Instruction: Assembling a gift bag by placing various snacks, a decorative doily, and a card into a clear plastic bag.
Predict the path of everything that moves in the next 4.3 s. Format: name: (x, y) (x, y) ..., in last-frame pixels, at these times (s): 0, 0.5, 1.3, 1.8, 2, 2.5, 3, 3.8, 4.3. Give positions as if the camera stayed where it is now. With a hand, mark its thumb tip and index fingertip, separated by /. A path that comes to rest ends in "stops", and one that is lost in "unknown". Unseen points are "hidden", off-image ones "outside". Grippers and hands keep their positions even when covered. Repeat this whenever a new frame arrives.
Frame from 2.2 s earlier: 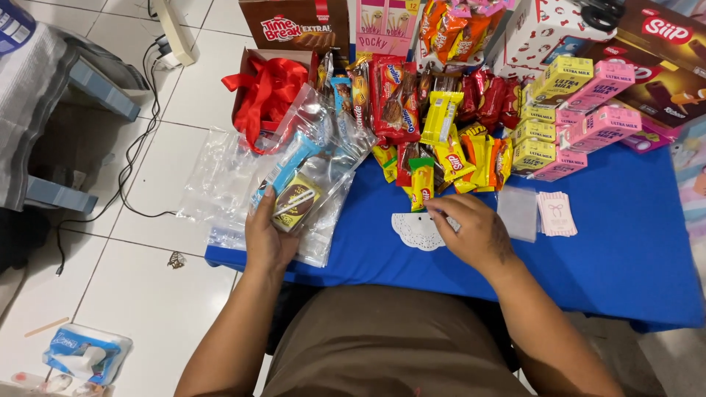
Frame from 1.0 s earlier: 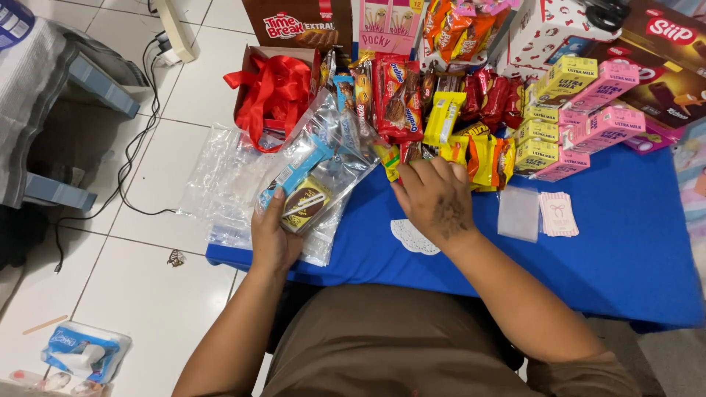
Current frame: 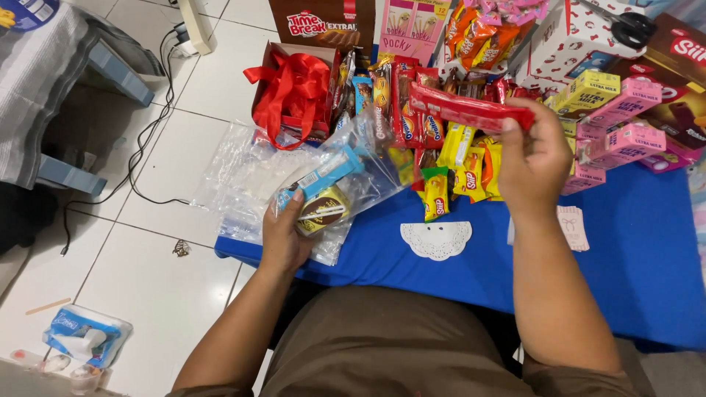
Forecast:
clear plastic gift bag with snacks: (334, 182) (367, 186) (421, 207) (433, 206) (434, 208) (428, 213) (437, 223) (440, 231) (428, 228)
red Ovaltine snack packet: (470, 110) (518, 151) (473, 208) (462, 212) (455, 220) (429, 230) (429, 238) (419, 246) (411, 243)
left hand: (302, 187)/(303, 183) (333, 192)/(333, 184) (371, 189)/(375, 184) (390, 214)/(382, 182) (396, 211)/(383, 180) (402, 207)/(382, 184) (407, 240)/(380, 189) (408, 237)/(389, 199) (397, 234)/(375, 198)
right hand: (510, 125)/(511, 103) (570, 158)/(566, 145) (523, 204)/(503, 190) (511, 217)/(493, 189) (487, 225)/(473, 200) (464, 231)/(450, 206) (476, 239)/(475, 222) (470, 247)/(457, 237) (483, 237)/(470, 218)

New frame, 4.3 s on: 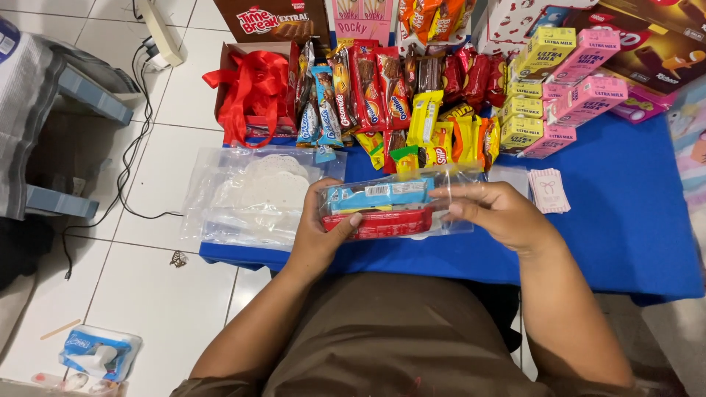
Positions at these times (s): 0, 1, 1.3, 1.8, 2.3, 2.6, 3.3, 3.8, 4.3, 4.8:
clear plastic gift bag with snacks: (395, 206) (334, 159) (330, 150) (339, 153) (350, 161) (361, 172) (389, 194) (387, 193) (386, 193) (386, 204)
red Ovaltine snack packet: (381, 224) (332, 188) (322, 183) (332, 182) (347, 190) (359, 199) (375, 215) (372, 215) (375, 216) (375, 225)
yellow and orange snack packet: (464, 141) (464, 141) (464, 141) (464, 141) (463, 140) (476, 139) (472, 156) (469, 173) (443, 182) (431, 214)
left hand: (363, 216)/(340, 183) (288, 187)/(285, 184) (271, 189)/(287, 186) (280, 186)/(296, 182) (300, 188)/(297, 179) (311, 193)/(307, 183) (331, 203)/(333, 188) (326, 201)/(330, 185) (333, 207)/(322, 192) (340, 208)/(331, 193)
right hand: (450, 209)/(437, 192) (466, 162)/(461, 148) (427, 192)/(421, 183) (466, 167)/(468, 149) (477, 161)/(468, 151) (512, 144)/(501, 146) (505, 164)/(504, 173) (501, 174)/(498, 187) (473, 190)/(491, 171) (459, 217)/(444, 215)

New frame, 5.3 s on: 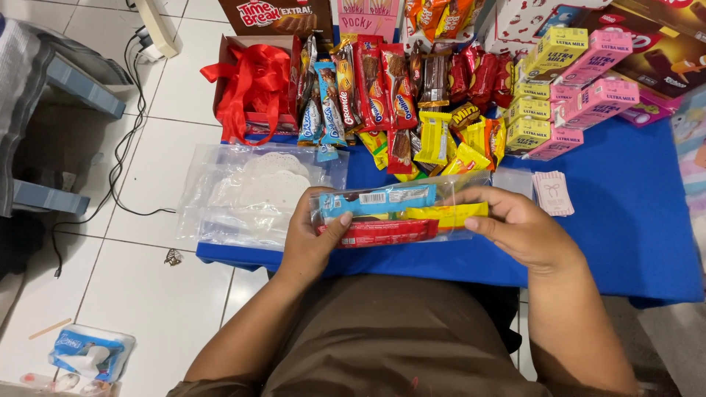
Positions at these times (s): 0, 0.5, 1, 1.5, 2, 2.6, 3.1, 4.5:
clear plastic gift bag with snacks: (397, 212) (399, 212) (398, 216) (398, 216) (394, 208) (398, 218) (398, 215) (364, 191)
red Ovaltine snack packet: (384, 232) (390, 233) (389, 235) (384, 236) (382, 230) (387, 237) (386, 233) (357, 212)
yellow and orange snack packet: (446, 214) (441, 205) (431, 209) (415, 211) (400, 200) (406, 210) (413, 203) (353, 181)
left hand: (355, 217)/(343, 198) (367, 222)/(352, 201) (367, 222)/(352, 201) (366, 223)/(351, 202) (356, 212)/(344, 195) (363, 221)/(350, 199) (361, 217)/(350, 198) (320, 195)/(309, 182)
right hand: (466, 220)/(449, 198) (470, 219)/(451, 193) (467, 218)/(445, 200) (458, 220)/(439, 203) (466, 213)/(454, 197) (461, 228)/(442, 211) (463, 217)/(452, 196) (484, 171)/(466, 169)

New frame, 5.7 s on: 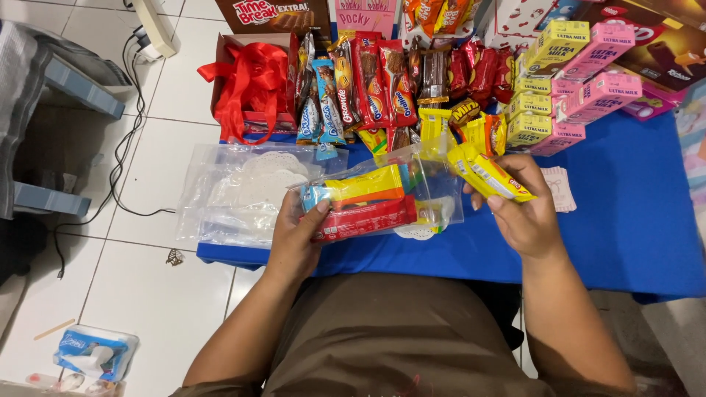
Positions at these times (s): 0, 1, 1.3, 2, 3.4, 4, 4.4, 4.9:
clear plastic gift bag with snacks: (377, 196) (381, 201) (384, 206) (390, 205) (395, 212) (399, 202) (400, 210) (369, 155)
red Ovaltine snack packet: (366, 218) (373, 225) (377, 228) (379, 228) (385, 234) (382, 219) (385, 224) (345, 175)
yellow and orange snack packet: (365, 186) (375, 194) (378, 197) (382, 199) (390, 208) (391, 190) (388, 190) hidden
yellow Siip snack packet: (491, 176) (454, 195) (453, 207) (434, 194) (394, 197) hidden hidden hidden
left hand: (328, 200)/(319, 189) (340, 208)/(325, 190) (339, 211)/(327, 193) (343, 207)/(332, 190) (359, 216)/(345, 194) (373, 243)/(321, 174) (385, 216)/(388, 195) (370, 200)/(343, 157)
right hand: (490, 195)/(496, 166) (473, 200)/(466, 176) (475, 211)/(464, 193) (457, 209)/(455, 198) (456, 221)/(436, 207) (468, 200)/(441, 201) (455, 207)/(430, 205) (490, 181)/(483, 158)

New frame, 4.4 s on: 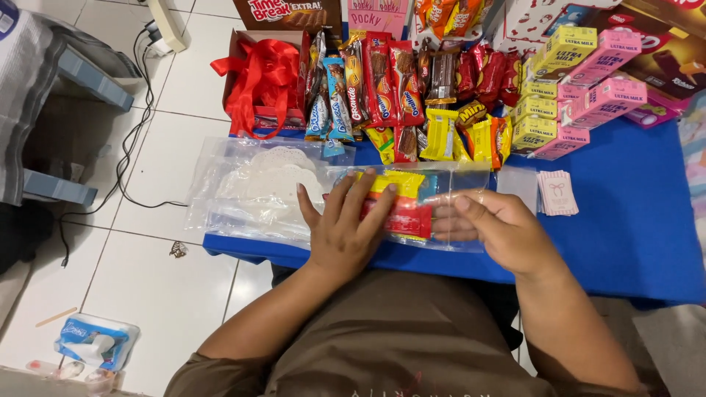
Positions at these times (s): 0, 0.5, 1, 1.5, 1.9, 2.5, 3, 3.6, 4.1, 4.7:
clear plastic gift bag with snacks: (406, 205) (377, 149) (372, 160) (390, 164) (383, 161) (388, 165) stops
red Ovaltine snack packet: (392, 217) (354, 168) hidden hidden hidden hidden hidden hidden hidden hidden
yellow Siip snack packet: hidden hidden (369, 167) (392, 172) (387, 167) stops
yellow Siip packet with green ends: hidden (422, 211) (422, 204) (454, 192) (465, 192) stops
pink card with bow drawing: (557, 192) (557, 192) (557, 192) (557, 192) (557, 192) (564, 192) (560, 191) (476, 217) (468, 216) (469, 222)
left hand: (391, 210)/(396, 189) (377, 194)/(353, 150) (390, 183)/(356, 144) (394, 198)/(357, 159) (385, 191)/(337, 159) (464, 269)/(479, 264) (486, 234)/(503, 219) (462, 215)/(458, 214) (453, 212)/(450, 212) (458, 218)/(453, 219)
right hand: (460, 203)/(436, 200) (496, 177)/(490, 155) (423, 215)/(417, 190) (449, 203)/(449, 183) (519, 190)/(515, 184) (557, 203)/(580, 197) (568, 199)/(575, 200) (521, 207)/(520, 190) (512, 208)/(512, 198) (526, 205)/(523, 196)

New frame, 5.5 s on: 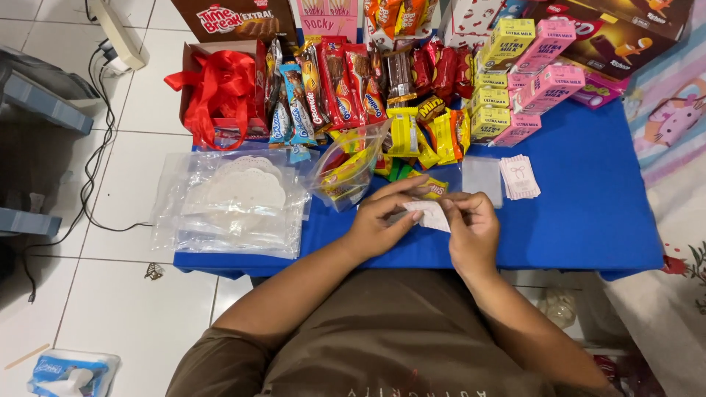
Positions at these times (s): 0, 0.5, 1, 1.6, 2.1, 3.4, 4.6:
pink card with bow drawing: (428, 214) (424, 211) (476, 174) (432, 181) (423, 183) (425, 194) (425, 204)
small clear plastic sleeve: (436, 212) (423, 215) (410, 212) (416, 216) (413, 215) (413, 213) (418, 207)
left hand: (425, 209)/(423, 210) (424, 210)/(422, 205) (415, 204)/(407, 162) (420, 209)/(418, 176) (414, 207)/(413, 171) (416, 203)/(413, 174) (423, 205)/(421, 199)
right hand: (447, 200)/(458, 209) (432, 204)/(438, 200) (472, 179)/(484, 176) (429, 186)/(434, 175) (424, 185)/(427, 176) (427, 199)/(426, 186) (444, 199)/(444, 200)

